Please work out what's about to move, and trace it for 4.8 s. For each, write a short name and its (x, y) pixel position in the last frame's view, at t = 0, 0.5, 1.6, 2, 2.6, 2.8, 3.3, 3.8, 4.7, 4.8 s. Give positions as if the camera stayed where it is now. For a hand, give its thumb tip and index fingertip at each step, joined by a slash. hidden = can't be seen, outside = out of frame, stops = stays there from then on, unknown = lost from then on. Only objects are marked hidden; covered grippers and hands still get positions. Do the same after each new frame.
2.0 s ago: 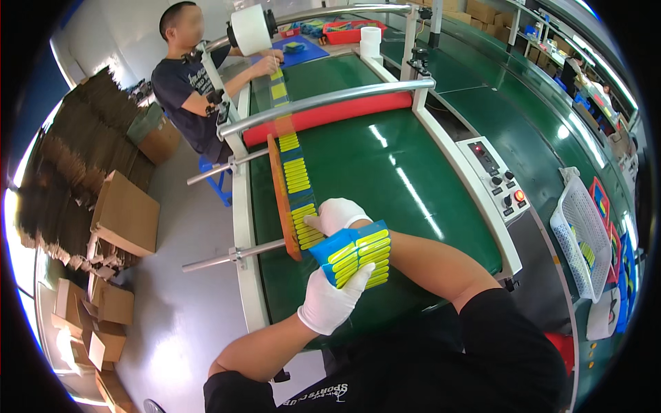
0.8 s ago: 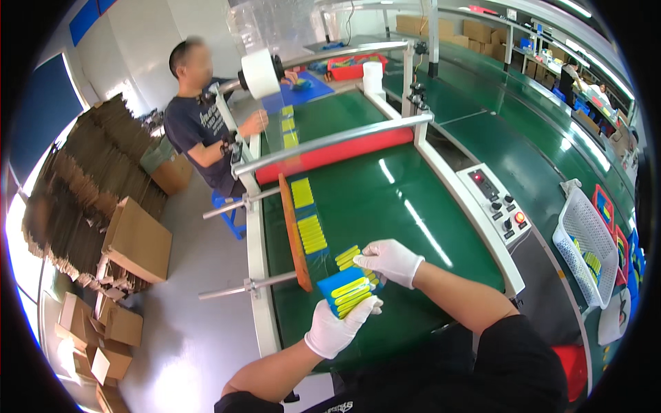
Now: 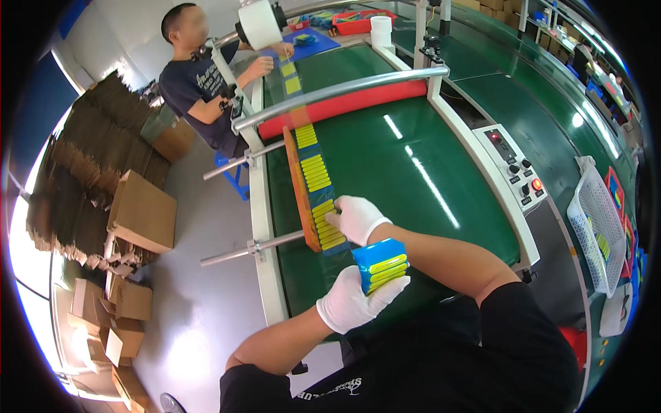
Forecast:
stack of blue sheets with yellow strips: (381, 265) (346, 249) (379, 253) (365, 251) (323, 229) (333, 229) (348, 244) (326, 231) (367, 264) (363, 260)
blue sheet with yellow strips: (328, 225) (308, 138) stops
blue sheet with yellow strips: hidden hidden (377, 204) (336, 218) (328, 210) (326, 208) (322, 203) (315, 181) stops
blue sheet with yellow strips: hidden hidden hidden hidden (345, 215) (364, 204) (378, 238) (354, 227) (330, 225) (326, 222)
left hand: (403, 283)/(401, 275) (349, 243)/(369, 233) (393, 263)/(392, 249) (386, 259)/(387, 248) (346, 229)/(338, 212) (343, 231)/(337, 215) (376, 252)/(369, 235) (354, 234)/(342, 216) (396, 274)/(390, 256) (393, 271)/(387, 253)
right hand: (328, 215)/(338, 211) (356, 193)/(366, 198) (386, 192)/(392, 206) (340, 204)/(348, 218) (359, 203)/(365, 218) (377, 183)/(380, 199) (323, 192)/(337, 201) (366, 166)/(366, 198) (330, 218)/(343, 227) (328, 211)/(339, 220)

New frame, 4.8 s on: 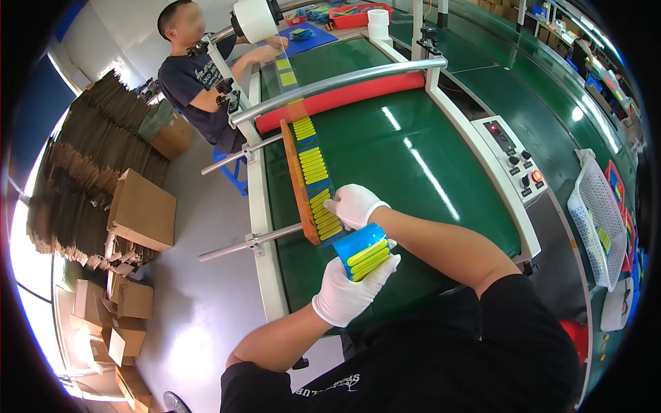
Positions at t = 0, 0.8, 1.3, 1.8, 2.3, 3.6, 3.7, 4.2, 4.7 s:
stack of blue sheets with yellow strips: (364, 253) (355, 244) (349, 233) (335, 223) (377, 246) (349, 230) (340, 225) (345, 224) (335, 222)
blue sheet with yellow strips: (325, 215) (305, 140) stops
blue sheet with yellow strips: hidden hidden hidden (368, 214) (345, 215) (303, 126) stops
blue sheet with yellow strips: hidden hidden hidden hidden hidden hidden hidden (363, 217) (383, 187)
left hand: (393, 263)/(388, 246) (376, 245)/(378, 238) (331, 215)/(358, 207) (362, 230)/(355, 210) (394, 259)/(395, 246) (373, 237)/(368, 222) (364, 228)/(357, 213) (362, 233)/(358, 214) (353, 229)/(348, 209)
right hand: (327, 204)/(339, 214) (335, 181)/(349, 191) (352, 231)/(360, 223) (368, 213)/(375, 220) (346, 205)/(356, 215) (342, 179)/(358, 200) (355, 172)/(369, 204) (361, 218)/(370, 219) (389, 165)/(382, 180)

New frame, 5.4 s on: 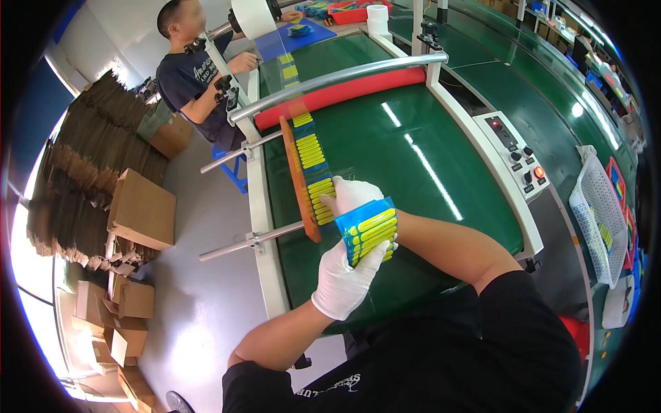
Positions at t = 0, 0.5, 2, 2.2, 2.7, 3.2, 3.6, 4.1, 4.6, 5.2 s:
stack of blue sheets with yellow strips: (368, 230) (339, 219) (381, 246) (380, 246) (389, 250) (387, 244) (383, 240) (365, 232) (369, 239) (363, 246)
blue sheet with yellow strips: (323, 201) (313, 156) stops
blue sheet with yellow strips: hidden (351, 211) (327, 212) stops
left hand: (384, 246)/(385, 229) (362, 223)/(352, 204) (397, 263)/(392, 248) (398, 261)/(393, 251) (404, 265)/(401, 254) (402, 259)/(397, 249) (399, 255)/(395, 244) (381, 246)/(377, 234) (384, 249)/(384, 236) (385, 258)/(390, 241)
right hand: (328, 200)/(338, 191) (356, 208)/(363, 213) (323, 199)/(342, 205) (324, 190)/(345, 202) (332, 198)/(346, 203) (339, 192)/(339, 189) (360, 167)/(360, 166) (365, 155)/(362, 159) (359, 158)/(357, 162) (360, 158)/(361, 161)

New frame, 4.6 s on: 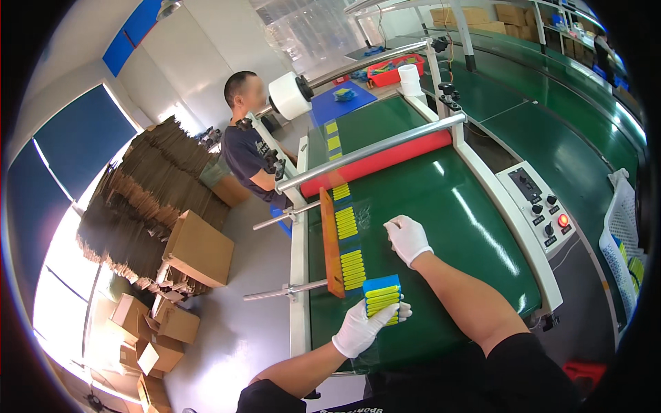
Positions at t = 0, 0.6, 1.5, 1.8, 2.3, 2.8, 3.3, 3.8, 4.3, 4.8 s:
left hand: (394, 307)/(398, 296) (392, 315)/(401, 301) (388, 303)/(398, 302) (388, 302)/(399, 302) (391, 304)/(401, 302) (393, 306)/(402, 305) (396, 310)/(402, 313) (394, 305)/(405, 309) (395, 308)/(404, 312) (396, 309)/(403, 315)

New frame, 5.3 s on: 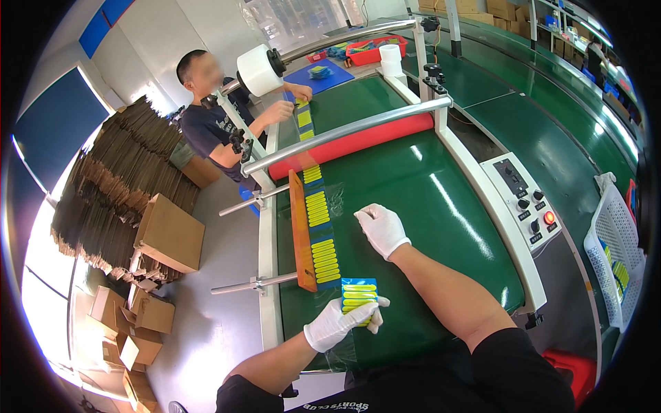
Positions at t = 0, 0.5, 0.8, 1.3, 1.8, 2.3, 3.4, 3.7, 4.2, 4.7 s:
stack of blue sheets with yellow strips: (358, 297) (358, 296) (359, 295) (335, 288) (327, 290) (327, 276) (304, 274) (300, 276) (321, 279) (320, 279)
blue sheet with yellow strips: hidden hidden hidden hidden hidden hidden hidden hidden (347, 227) (334, 223)
left hand: (371, 304)/(381, 305) (370, 299)/(380, 304) (372, 300)/(380, 303) (348, 286)/(359, 290) (320, 271)/(336, 271) (323, 268)/(332, 255) (309, 274)/(310, 260) (306, 273)/(304, 258) (332, 277)/(335, 268) (332, 278)/(339, 270)
right hand: (359, 214)/(361, 217) (359, 213)/(361, 216) (359, 213)/(361, 217) (349, 214)/(349, 217) (352, 219)/(348, 218) (350, 220)/(347, 220) (315, 264)/(328, 269) (309, 265)/(319, 265) (353, 216)/(363, 226) (348, 204)/(362, 210)

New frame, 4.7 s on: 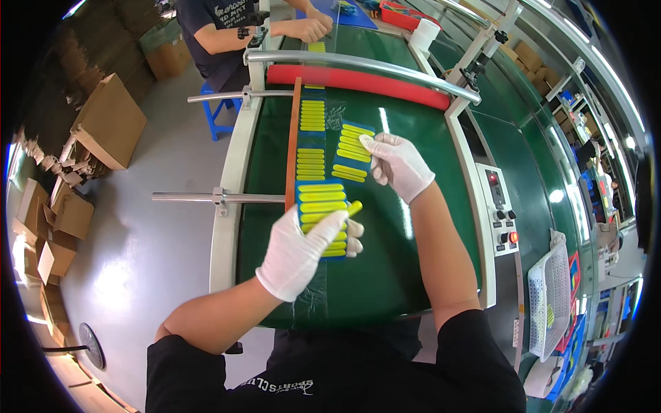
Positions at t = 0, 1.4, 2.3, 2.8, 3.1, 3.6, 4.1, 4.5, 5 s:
stack of blue sheets with yellow strips: (321, 215) (371, 251) (339, 222) (370, 250) (365, 248) stops
blue sheet with yellow strips: (353, 153) (310, 192) (313, 157) stops
single yellow strip: (350, 211) (391, 268) (360, 225) (322, 159) (310, 158) (310, 146) (310, 136) (310, 128) (310, 121)
left hand: (343, 218)/(346, 210) (383, 271)/(381, 266) (357, 230)/(358, 220) (376, 271)/(382, 260) (374, 267)/(377, 258) stops
right hand: (363, 139)/(373, 152) (317, 180)/(326, 192) (373, 221)/(381, 227) (338, 155)/(344, 166) (315, 156)/(322, 164) (318, 143)/(327, 153) (316, 134)/(326, 144) (314, 131)/(328, 133) (316, 119)/(330, 125)

